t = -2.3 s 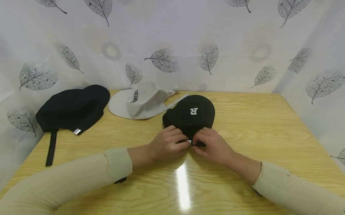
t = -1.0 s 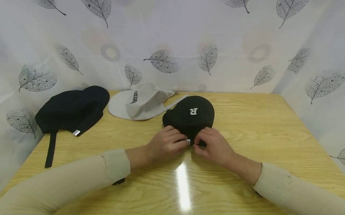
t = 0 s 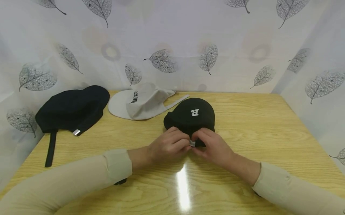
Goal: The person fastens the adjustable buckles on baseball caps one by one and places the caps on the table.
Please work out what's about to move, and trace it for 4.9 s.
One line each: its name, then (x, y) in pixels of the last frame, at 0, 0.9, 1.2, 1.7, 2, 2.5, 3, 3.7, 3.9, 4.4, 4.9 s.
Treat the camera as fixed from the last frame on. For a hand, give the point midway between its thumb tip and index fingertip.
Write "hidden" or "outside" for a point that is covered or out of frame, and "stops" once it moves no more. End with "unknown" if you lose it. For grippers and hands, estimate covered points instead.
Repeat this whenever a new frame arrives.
black baseball cap with white R: (190, 119) (190, 118) (190, 118) (191, 120) (191, 120) (192, 121) (193, 122) (193, 122) (195, 121) (204, 119) (217, 116)
left hand: (190, 146) (185, 139) (185, 139) (184, 139) (183, 141) (185, 146) (171, 139) (157, 126) stops
right hand: (192, 145) (193, 142) (193, 141) (192, 141) (192, 143) (199, 130) (197, 131) (200, 131) (202, 132) (210, 129) (226, 126)

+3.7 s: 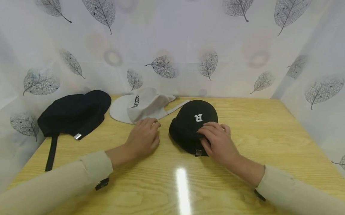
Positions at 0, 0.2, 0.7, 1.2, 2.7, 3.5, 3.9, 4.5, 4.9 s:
black baseball cap with white R: (194, 127) (196, 126) (205, 124) (217, 121) (262, 118) (267, 119) stops
light gray Colorado baseball cap: (144, 107) (144, 107) (143, 107) (144, 107) (160, 115) (173, 121) stops
left hand: (158, 130) (158, 130) (158, 129) (158, 130) (166, 146) (166, 152) stops
right hand: (200, 136) (203, 136) (211, 134) (227, 131) (262, 123) (252, 121) (236, 127) (206, 137) (200, 138)

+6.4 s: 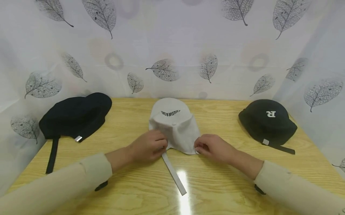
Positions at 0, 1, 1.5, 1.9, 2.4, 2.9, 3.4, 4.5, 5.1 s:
left hand: (165, 149) (168, 170) (173, 162) (169, 162) (170, 158) (168, 157) (171, 156) (172, 155) (174, 153)
right hand: (196, 150) (195, 155) (194, 156) (192, 157) (192, 153) (191, 152) (191, 151) stops

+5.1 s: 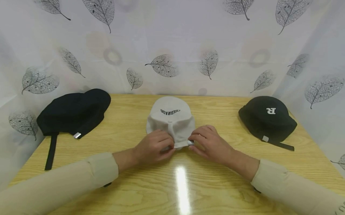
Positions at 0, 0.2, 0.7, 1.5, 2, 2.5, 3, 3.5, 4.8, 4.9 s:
left hand: (173, 149) (174, 148) (174, 148) (174, 144) (175, 144) (176, 144) (180, 144) (180, 144) (183, 145) (183, 146)

